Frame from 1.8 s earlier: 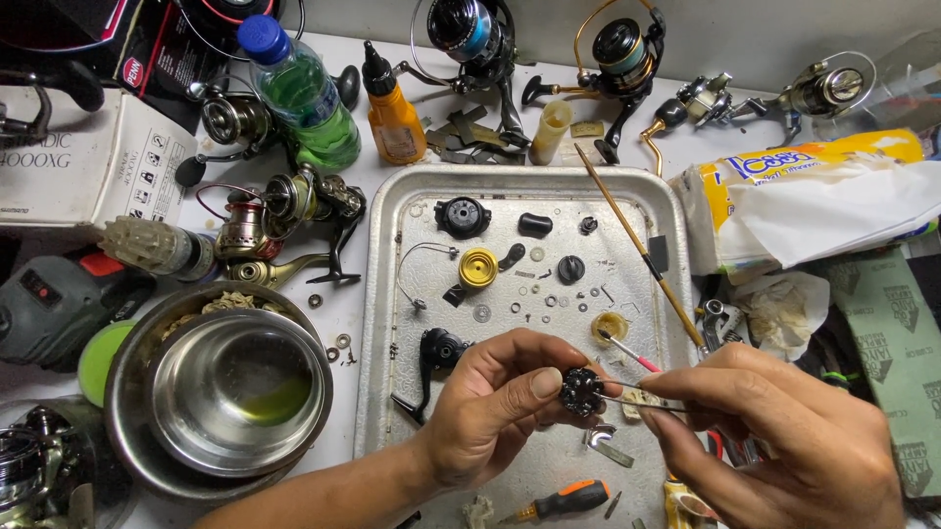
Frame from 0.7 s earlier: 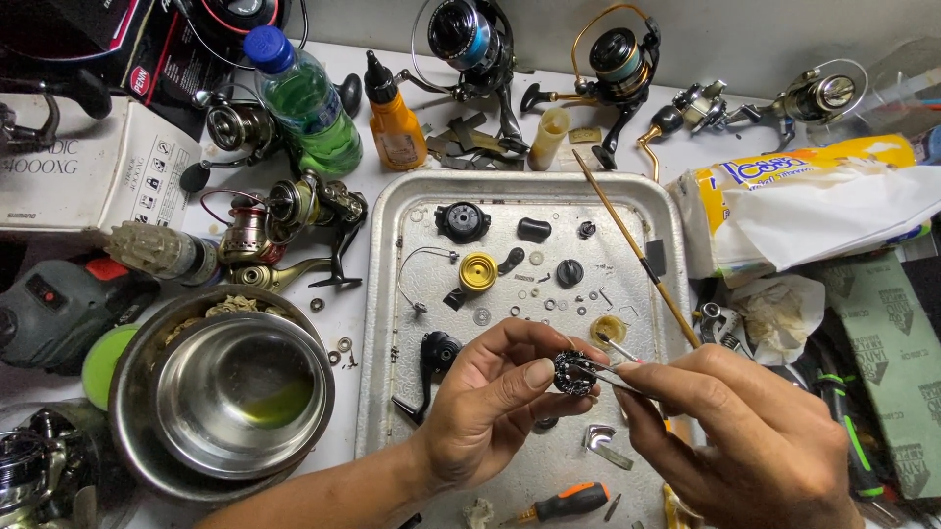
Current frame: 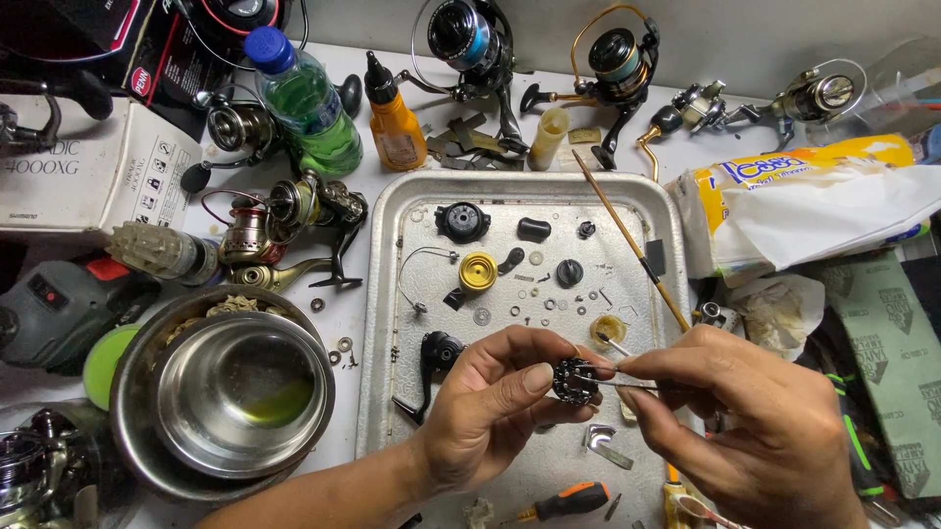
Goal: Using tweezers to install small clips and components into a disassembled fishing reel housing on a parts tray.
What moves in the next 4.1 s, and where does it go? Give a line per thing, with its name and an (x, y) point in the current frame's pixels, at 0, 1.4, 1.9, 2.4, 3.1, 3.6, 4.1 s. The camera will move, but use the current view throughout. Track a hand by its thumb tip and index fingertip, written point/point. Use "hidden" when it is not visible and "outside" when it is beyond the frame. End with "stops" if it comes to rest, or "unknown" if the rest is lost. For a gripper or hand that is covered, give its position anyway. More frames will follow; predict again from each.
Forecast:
metal tweezers: (644, 382) (650, 381) (649, 378) (649, 379) (650, 379) (670, 337) (624, 350)
left hand: (547, 375)/(567, 358) (548, 383)/(555, 352) (550, 381)/(556, 354) (550, 385)/(556, 354) (550, 386)/(556, 354) (550, 381)/(554, 340) (544, 384)/(547, 309)
right hand: (625, 391)/(621, 366) (629, 386)/(631, 366) (629, 384)/(629, 368) (634, 379)/(634, 364) (626, 387)/(628, 364) (665, 360)/(680, 325) (575, 399)/(593, 336)

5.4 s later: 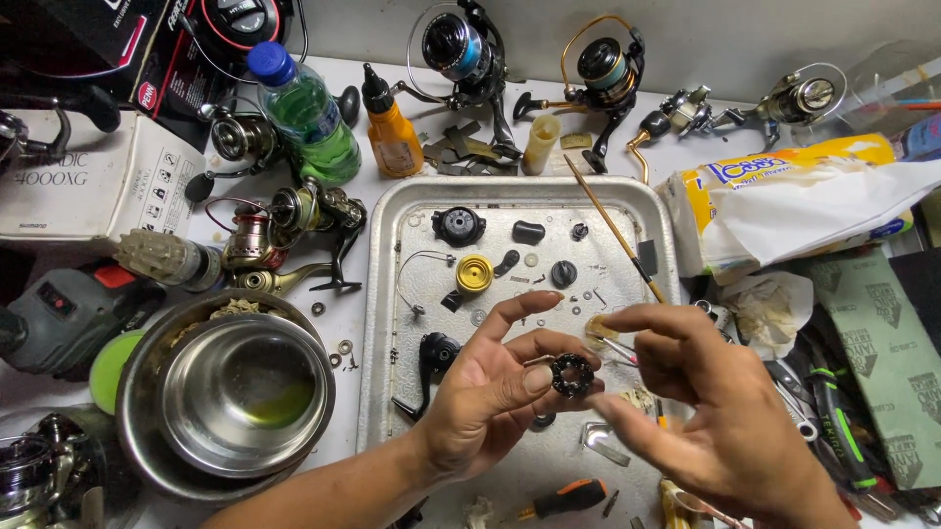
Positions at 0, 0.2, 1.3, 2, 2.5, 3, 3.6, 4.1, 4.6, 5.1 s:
metal tweezers: (629, 353) (655, 347) (646, 378) (640, 383) (640, 370) (636, 369) (645, 374) (641, 376) stops
right hand: (596, 404)/(606, 328) (653, 370)/(659, 335) (624, 389)/(629, 372) (611, 379)/(619, 374) (623, 384)/(627, 367) (626, 383)/(622, 368) (633, 388)/(627, 369) stops

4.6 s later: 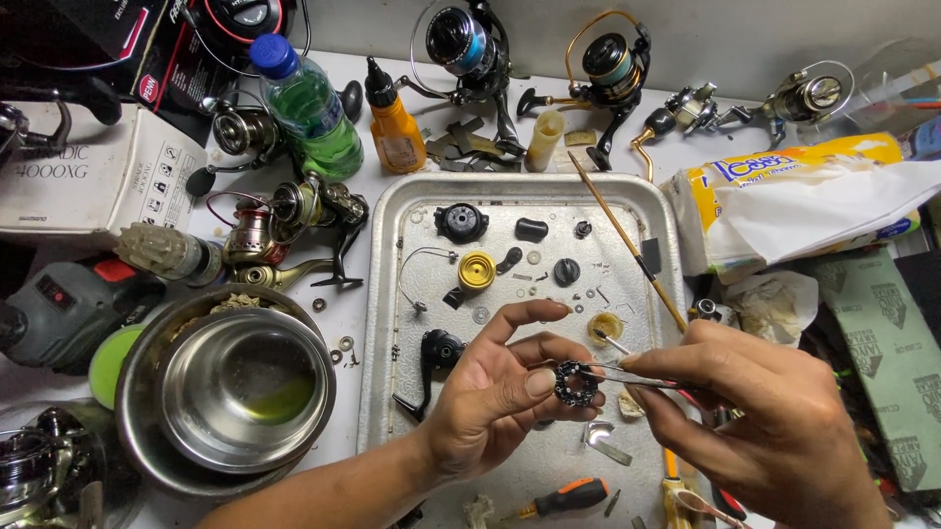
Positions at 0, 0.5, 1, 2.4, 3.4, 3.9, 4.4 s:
small black round clutch housing: (575, 384) (576, 391) (576, 393) (576, 396) (561, 411) stops
metal tweezers: (647, 376) (648, 381) (650, 383) (654, 387) (650, 401) stops
right hand: (633, 393)/(631, 369) (634, 393)/(629, 369) (633, 395)/(628, 371) (639, 400)/(633, 372) (632, 418)/(624, 389) stops

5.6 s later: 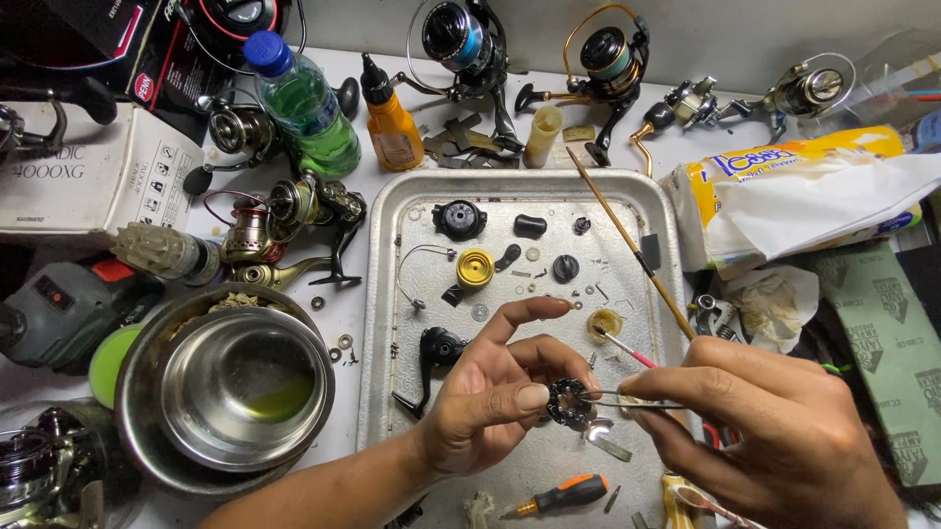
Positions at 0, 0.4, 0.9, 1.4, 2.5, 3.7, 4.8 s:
right hand: (634, 415)/(631, 386) (638, 413)/(636, 382) (638, 407)/(631, 379) (636, 409)/(632, 373) (638, 403)/(633, 375) (642, 408)/(637, 380) (637, 395)/(633, 371)

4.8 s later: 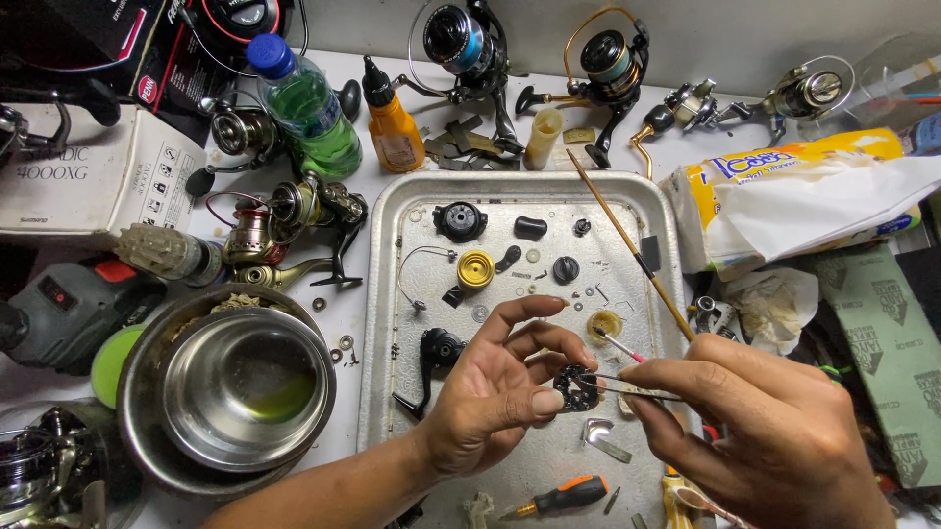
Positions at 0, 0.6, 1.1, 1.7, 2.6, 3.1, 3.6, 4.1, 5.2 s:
small black round clutch housing: (575, 389) (574, 385) (570, 379) (567, 380) (569, 381) (570, 383) (570, 385) (572, 388) (554, 390)
metal tweezers: (651, 389) (656, 386) (648, 380) (640, 378) (639, 377) (639, 377) (641, 380) (643, 383) (675, 313)
left hand: (550, 402)/(558, 309) (551, 396)/(557, 305) (545, 387)/(555, 302) (541, 382)/(554, 299) (544, 382)/(557, 300) (544, 382)/(556, 301) (545, 386)/(557, 304) (547, 390)/(562, 304) (531, 383)/(557, 304)
right hand: (635, 396)/(631, 372) (638, 395)/(638, 367) (627, 394)/(622, 366) (621, 387)/(618, 367) (614, 387)/(614, 364) (618, 390)/(614, 366) (621, 389)/(614, 368) (621, 393)/(613, 372) (675, 331)/(677, 300)

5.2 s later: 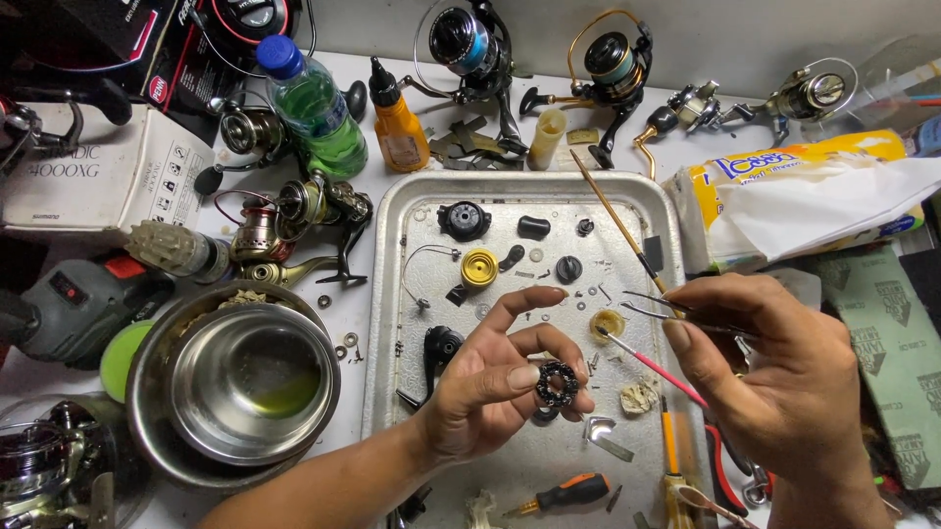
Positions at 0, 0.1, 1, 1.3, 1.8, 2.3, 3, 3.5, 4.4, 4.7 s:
small black round clutch housing: (556, 385) (555, 385) (557, 391) (554, 388) (551, 392) (553, 381) (550, 376) (550, 363) (555, 359) (557, 358)
metal tweezers: (676, 310) (677, 309) (665, 326) (663, 324) (665, 328) (645, 381) (656, 375) (650, 381) stops
left hand: (532, 377)/(559, 300) (533, 377)/(560, 300) (535, 381)/(549, 353) (534, 372)/(544, 357) (533, 373)/(548, 366) (531, 371)/(545, 357) (528, 369)/(539, 354) (528, 358)/(532, 343) (532, 359)/(531, 332) (532, 361)/(534, 317)
right hand: (676, 327)/(677, 297) (676, 329)/(682, 296) (655, 345)/(659, 315) (656, 341)/(657, 314) (656, 342)/(657, 315) (643, 396)/(633, 378) (657, 389)/(639, 366) (649, 400)/(633, 370) stops

